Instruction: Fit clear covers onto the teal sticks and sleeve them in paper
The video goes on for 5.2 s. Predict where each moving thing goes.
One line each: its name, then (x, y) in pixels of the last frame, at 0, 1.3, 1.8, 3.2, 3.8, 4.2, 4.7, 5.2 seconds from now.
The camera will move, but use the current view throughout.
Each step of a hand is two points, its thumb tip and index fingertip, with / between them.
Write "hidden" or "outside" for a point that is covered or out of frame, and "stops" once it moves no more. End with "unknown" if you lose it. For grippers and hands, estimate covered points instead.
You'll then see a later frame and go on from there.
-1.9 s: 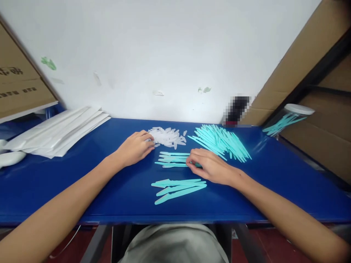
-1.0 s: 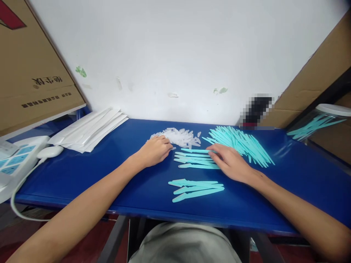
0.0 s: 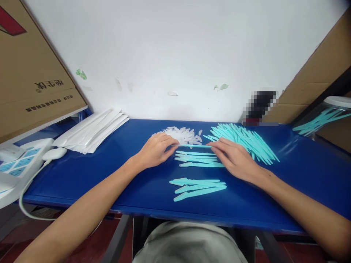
teal stick: (195, 146) (192, 153) (194, 154) hidden hidden hidden hidden hidden
teal stick: (197, 182) (197, 182) (197, 182) (193, 175) (193, 153) (199, 147) (196, 148) (197, 152)
left hand: (177, 146)/(178, 147) (176, 154)/(174, 153) (180, 158)/(180, 160) (172, 144)/(174, 140) (172, 147)/(172, 148) (176, 147)/(179, 145) (178, 148)/(178, 147) (186, 155)/(187, 154)
right hand: (214, 149)/(206, 147) (206, 167)/(205, 168) (209, 158)/(208, 160) (206, 175)/(205, 180) (209, 159)/(207, 161) (212, 151)/(211, 153) (214, 150)/(210, 151) (209, 156)/(205, 157)

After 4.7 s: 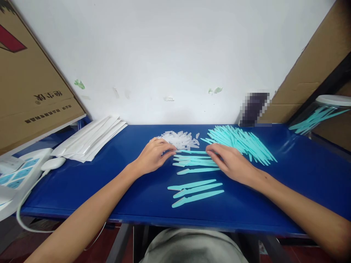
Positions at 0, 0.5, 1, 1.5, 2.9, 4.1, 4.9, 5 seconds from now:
teal stick: (192, 185) (192, 185) (192, 185) (191, 184) (196, 145) (192, 157) hidden hidden
teal stick: (197, 189) (197, 189) (197, 189) (197, 189) (197, 189) (197, 189) (194, 182) (194, 183)
left hand: (175, 152)/(176, 151) (183, 160)/(185, 158) (179, 159)/(179, 157) (170, 151)/(176, 147) (172, 149)/(174, 147) (169, 146)/(168, 150) (164, 147)/(171, 145) (164, 147)/(171, 146)
right hand: (210, 153)/(207, 154) (205, 160)/(202, 161) (204, 175)/(206, 173) (203, 183)/(202, 187) (210, 149)/(204, 147) (204, 163)/(198, 160) (204, 181)/(207, 187) (205, 181)/(208, 187)

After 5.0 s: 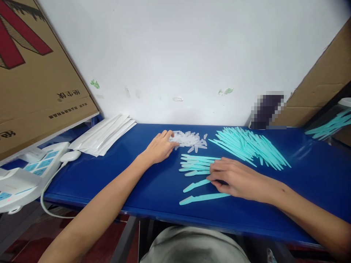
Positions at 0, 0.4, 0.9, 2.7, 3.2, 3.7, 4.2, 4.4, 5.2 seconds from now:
teal stick: (201, 183) (200, 178) (206, 156) hidden hidden hidden hidden hidden hidden
teal stick: (206, 197) (206, 197) (206, 197) (206, 197) (206, 197) (206, 197) (198, 182) (198, 181) (202, 153)
left hand: (172, 146)/(178, 145) (177, 151)/(179, 149) (180, 153)/(182, 152) unknown
right hand: (212, 181)/(215, 188) (209, 176)/(211, 179) (219, 161)/(219, 165) (212, 163)/(210, 163) (223, 163)/(215, 155) (215, 199)/(211, 191) (211, 181)/(211, 184) (212, 179)/(210, 182) (217, 158)/(210, 158)

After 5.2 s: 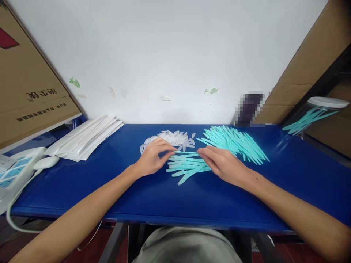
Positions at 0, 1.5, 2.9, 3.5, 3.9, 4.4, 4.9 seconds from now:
bunch of capped teal sticks: (189, 166) (183, 169) (211, 147) (193, 160) (185, 162) (176, 153) (182, 151)
white paper sleeve: hidden (83, 128) (142, 123) (128, 152) (135, 161) (137, 170) (151, 172)
left hand: (174, 153)/(178, 152) (84, 120)/(75, 124) (154, 122)/(152, 117) (142, 148)/(141, 139) (136, 158)/(145, 145) (136, 163)/(145, 147) (148, 161)/(157, 148)
right hand: (203, 157)/(197, 157) (193, 170)/(187, 165) (194, 150)/(205, 156) (196, 161)/(200, 163) (193, 143)/(197, 152) (194, 138)/(187, 143) (180, 143)/(185, 146)

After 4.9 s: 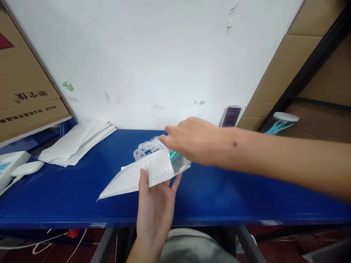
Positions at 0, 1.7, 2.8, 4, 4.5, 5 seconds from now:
white paper sleeve: (145, 174) (284, 147) (257, 157) stops
bunch of uncapped teal sticks: hidden hidden (206, 147) hidden (179, 179) (180, 173)
left hand: (144, 164)/(151, 152) (160, 160)/(158, 154) (137, 140)/(139, 140) (146, 142)/(145, 150) (157, 154)/(158, 151) (157, 151)/(160, 144)
right hand: (172, 148)/(176, 150) (326, 136)/(319, 152) (204, 145)/(210, 144) unknown

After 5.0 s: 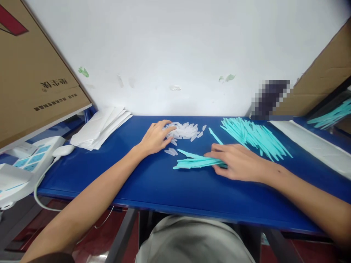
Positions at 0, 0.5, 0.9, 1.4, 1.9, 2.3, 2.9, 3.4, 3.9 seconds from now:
bunch of uncapped teal sticks: (200, 161) (197, 163) (194, 163) (194, 165) (197, 166) (195, 166) (195, 166) (197, 166) (194, 168)
left hand: (174, 137)/(177, 130) (168, 132)/(170, 131) (173, 137)/(174, 136) (174, 141)/(176, 135) (182, 157)/(187, 145) (183, 167)/(190, 144) (181, 161)/(186, 142) (179, 166)/(185, 142) (184, 173)/(192, 147)
right hand: (214, 164)/(207, 161) (208, 169)/(204, 162) (204, 179)/(199, 174) (205, 173)/(207, 177) (207, 169)/(209, 167) (205, 171)/(202, 170) (205, 171)/(202, 171) (204, 176)/(199, 167) (195, 176)/(192, 165)

